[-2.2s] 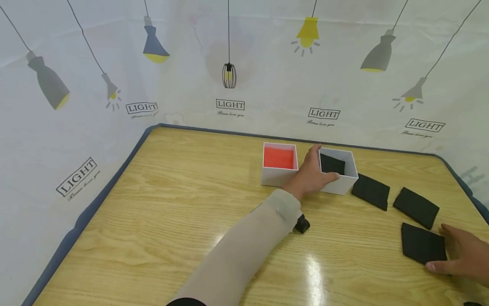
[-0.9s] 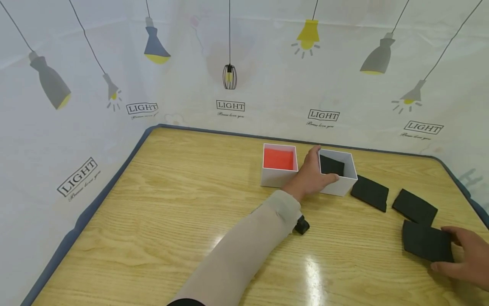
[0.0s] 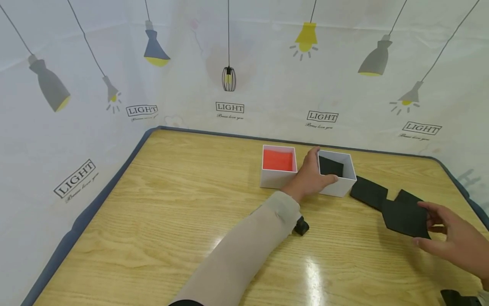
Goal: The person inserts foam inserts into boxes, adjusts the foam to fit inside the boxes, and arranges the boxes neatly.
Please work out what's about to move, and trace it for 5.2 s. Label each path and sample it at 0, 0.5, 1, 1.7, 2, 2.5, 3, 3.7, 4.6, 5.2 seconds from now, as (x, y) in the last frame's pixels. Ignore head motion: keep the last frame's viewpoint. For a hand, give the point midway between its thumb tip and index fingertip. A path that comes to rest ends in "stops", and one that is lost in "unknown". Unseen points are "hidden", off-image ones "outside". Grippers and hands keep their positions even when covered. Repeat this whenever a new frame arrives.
black foam sheet: (406, 218) (391, 207) (381, 199) (357, 180) (352, 174) (342, 166) (339, 161) (337, 162) stops
right hand: (405, 214) (389, 203) (380, 195) (360, 180) (355, 174) (346, 166) (344, 159) (340, 159) (342, 163) (333, 177)

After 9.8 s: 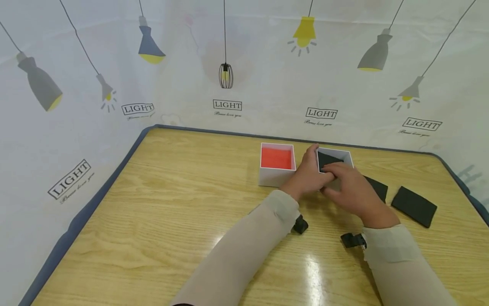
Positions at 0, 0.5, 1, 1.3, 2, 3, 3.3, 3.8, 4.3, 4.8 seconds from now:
right hand: (319, 177) (319, 177) (319, 177) (324, 172) (358, 157) (369, 173) (369, 181) (371, 189) stops

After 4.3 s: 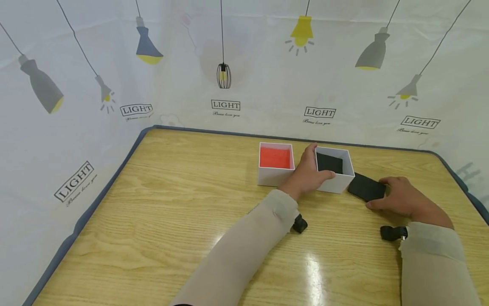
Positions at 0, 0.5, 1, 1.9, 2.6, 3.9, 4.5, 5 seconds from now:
black foam sheet: (367, 189) (367, 188) (370, 183) (377, 165) (366, 158) (340, 153) (330, 163) (330, 164)
right hand: (369, 190) (367, 189) (370, 183) (379, 164) (368, 157) (347, 154) (342, 156) (340, 157)

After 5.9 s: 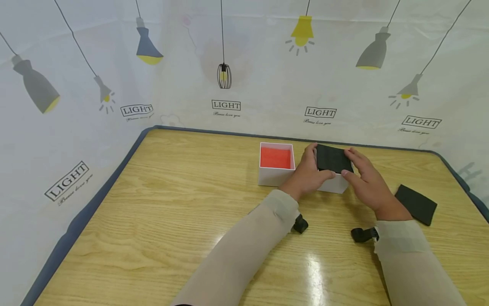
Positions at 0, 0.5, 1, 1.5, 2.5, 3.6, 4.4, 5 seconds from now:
right hand: (340, 158) (329, 163) (325, 169) (326, 168) (324, 171) (323, 173) stops

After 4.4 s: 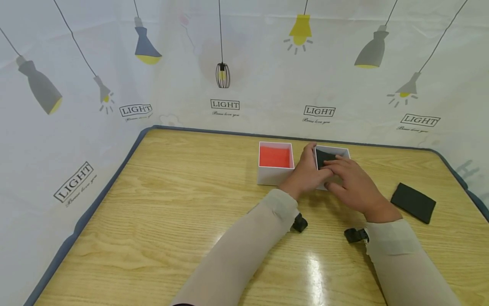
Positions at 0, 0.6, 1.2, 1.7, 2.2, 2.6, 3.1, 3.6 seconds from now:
right hand: (321, 173) (321, 174) (322, 175) (322, 174) (336, 161) (356, 154) (376, 161) (397, 176)

